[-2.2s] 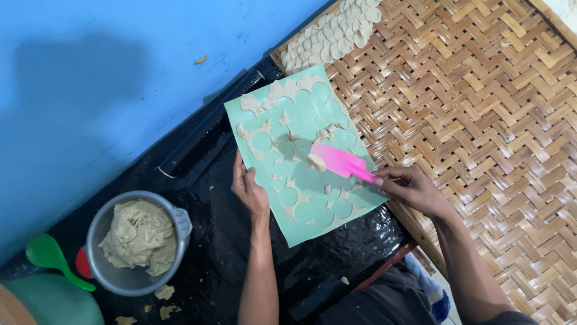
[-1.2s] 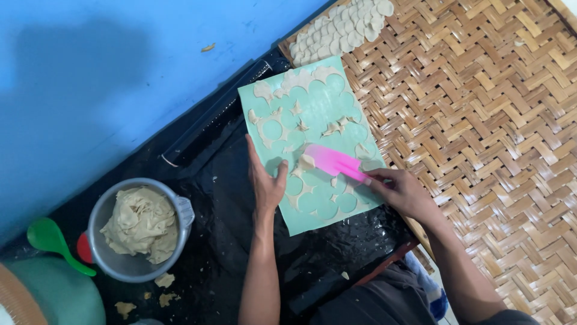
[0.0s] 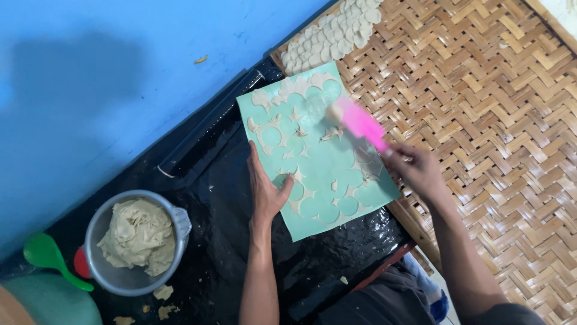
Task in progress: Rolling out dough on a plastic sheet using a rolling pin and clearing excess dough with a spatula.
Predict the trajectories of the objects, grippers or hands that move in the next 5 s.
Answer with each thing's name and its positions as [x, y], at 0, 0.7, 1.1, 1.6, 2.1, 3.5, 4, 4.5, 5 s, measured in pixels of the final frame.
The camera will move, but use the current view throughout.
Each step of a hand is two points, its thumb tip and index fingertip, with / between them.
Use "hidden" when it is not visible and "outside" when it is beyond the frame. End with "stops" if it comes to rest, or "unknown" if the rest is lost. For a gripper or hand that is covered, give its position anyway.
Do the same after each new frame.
pink spatula: [368, 129] [407, 23] [389, 63] [338, 176] [374, 140] [341, 188] [347, 216] [354, 192] [341, 242]
green plastic sheet: [316, 152] [319, 152] [317, 151] [312, 153] [315, 156] [266, 200] stops
leftover dough scraps: [304, 139] [304, 139] [304, 139] [304, 139] [304, 139] [266, 193] [270, 183] [276, 188] [274, 181]
small round dough piece: [334, 112] [383, 3] [377, 11] [377, 11] [377, 11] hidden hidden hidden hidden
left hand: [292, 176]/[250, 142] [291, 176]/[253, 144] [289, 175]/[252, 144] [289, 173]/[252, 145] [256, 168]/[255, 154] [300, 267]/[240, 261] [305, 264]/[253, 265] [305, 265]/[254, 258] [306, 262]/[258, 258]
right hand: [387, 154]/[383, 148] [415, 47]/[418, 41] [405, 98]/[404, 85] [360, 195]/[354, 182] [391, 172]/[392, 159] [375, 204]/[364, 189] [378, 239]/[366, 219] [392, 211]/[378, 193] [375, 268]/[362, 245]

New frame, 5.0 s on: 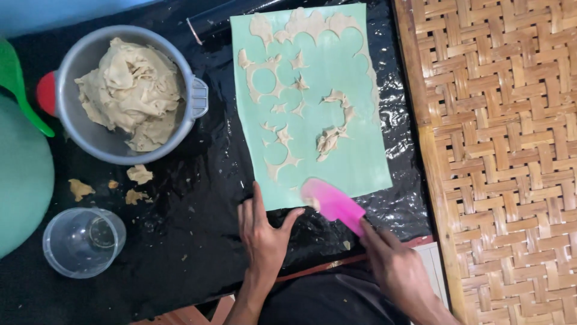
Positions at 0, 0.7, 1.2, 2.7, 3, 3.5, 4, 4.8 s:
pink spatula: [343, 208] [329, 163] [406, 171] [343, 84] [357, 60] [290, 71] [380, 83] [384, 133]
leftover dough scraps: [307, 113] [307, 114] [302, 112] [304, 111] [305, 120] [304, 118] [309, 124] [308, 143]
left hand: [300, 211]/[254, 184] [271, 197]/[252, 178] [260, 198]/[253, 178] [266, 199]/[255, 179] [264, 196]/[258, 179] [264, 194]/[256, 175] [263, 191]/[257, 175] [259, 186]/[257, 168]
right hand: [366, 247]/[364, 220] [370, 196]/[358, 168] [427, 201]/[429, 192] [374, 110]/[365, 85] [389, 94]/[382, 67] [324, 83]/[312, 67] [408, 118]/[406, 96] [405, 174]/[406, 155]

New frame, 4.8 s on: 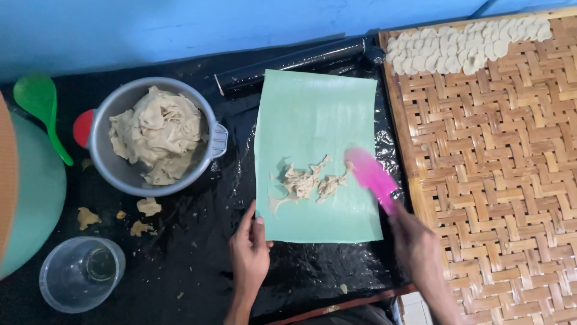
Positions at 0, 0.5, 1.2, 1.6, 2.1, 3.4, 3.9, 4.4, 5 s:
pink spatula: [377, 181] [309, 197] [299, 206] [339, 190] [358, 207] [348, 187] [345, 189] [347, 196] [342, 196]
left hand: [260, 219]/[258, 201] [268, 219]/[263, 201] [270, 218]/[268, 200] [271, 218]/[268, 198] [272, 218]/[268, 199] [263, 205]/[266, 205] [300, 194]/[290, 175] [305, 191]/[297, 172] [303, 184]/[285, 163]
right hand: [394, 220]/[395, 202] [350, 239]/[337, 212] [331, 241]/[322, 215] [370, 228]/[368, 218] [392, 240]/[390, 235] [372, 233]/[370, 206] [364, 227]/[364, 202] [363, 232]/[363, 207] [365, 238]/[366, 211]

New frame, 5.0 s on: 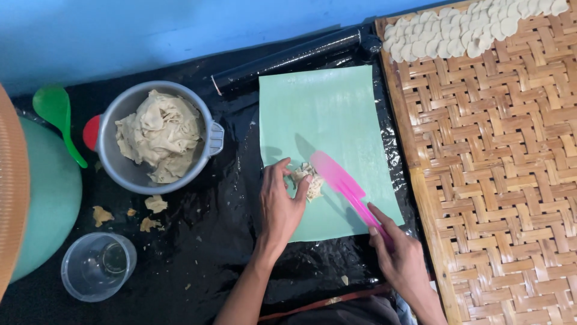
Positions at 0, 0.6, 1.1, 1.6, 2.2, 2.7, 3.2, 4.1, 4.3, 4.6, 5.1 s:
pink spatula: [348, 190] [341, 190] [323, 194] [337, 180] [360, 173] [362, 173] [419, 116] [403, 126] stops
black rolling pin: [287, 60] [287, 60] [287, 60] [287, 60] [281, 57] [262, 49] [310, 158] [302, 192] [306, 202] [303, 203] [301, 168]
leftover dough scraps: [308, 181] [304, 183] [274, 167] stops
left hand: [308, 179]/[289, 161] [294, 175]/[292, 176] [286, 172]/[306, 191] [301, 182]/[305, 178] [245, 85]/[243, 60] [228, 78]/[214, 52] [280, 184]/[263, 151] [277, 218]/[274, 182] [266, 235]/[276, 204] [272, 216]/[269, 187] [277, 188]/[262, 155]
right hand: [373, 230]/[373, 203] [367, 235]/[363, 217] [348, 239]/[348, 218] [360, 228]/[360, 207] [379, 218]/[384, 208] [381, 211]/[382, 196] [430, 160]/[436, 148] [320, 186]/[333, 150] [330, 214]/[337, 181] [330, 215]/[326, 185] [318, 175]/[322, 139]

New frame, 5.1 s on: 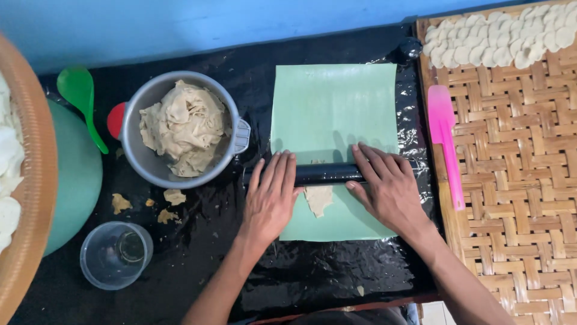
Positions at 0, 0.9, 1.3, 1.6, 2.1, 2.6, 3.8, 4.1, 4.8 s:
black rolling pin: [329, 173] [334, 140] [328, 187] [326, 182] [324, 172] [332, 212] [329, 182] [328, 174] [332, 177]
left hand: [302, 192]/[292, 158] [312, 156]/[307, 123] [307, 206]/[300, 173] [311, 185]/[292, 149] [308, 172]/[288, 137] [295, 238]/[302, 212] [308, 169]/[287, 131] [307, 150]/[280, 115] [312, 182]/[294, 148]
right hand: [348, 184]/[356, 147] [370, 97]/[370, 96] [348, 176]/[353, 156] [343, 159]/[348, 128] [343, 149]/[359, 116] [355, 236]/[366, 201] [340, 165]/[342, 133] [342, 144]/[355, 111] [338, 171]/[347, 140]

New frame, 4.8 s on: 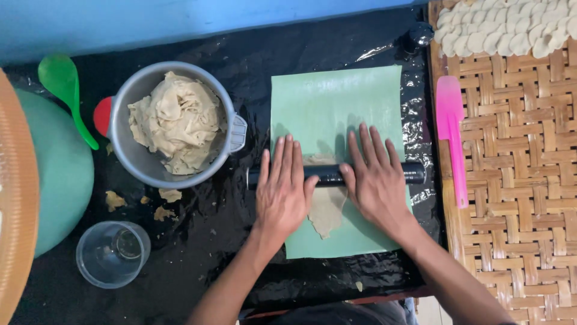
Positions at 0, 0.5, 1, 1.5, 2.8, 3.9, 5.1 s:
black rolling pin: [335, 175] [338, 139] [339, 137] [335, 173] [339, 123] [332, 150] [338, 210]
left hand: [315, 178]/[295, 142] [315, 95]/[288, 60] [318, 152]/[307, 118] [316, 191]/[305, 161] [321, 100]/[301, 66] [315, 135]/[291, 104] [315, 218]/[293, 184]
right hand: [342, 167]/[353, 133] [354, 76]/[371, 41] [360, 69]/[363, 49] [350, 182]/[355, 151] [345, 92]/[353, 57] [346, 116]/[368, 75] [366, 214]/[382, 178]

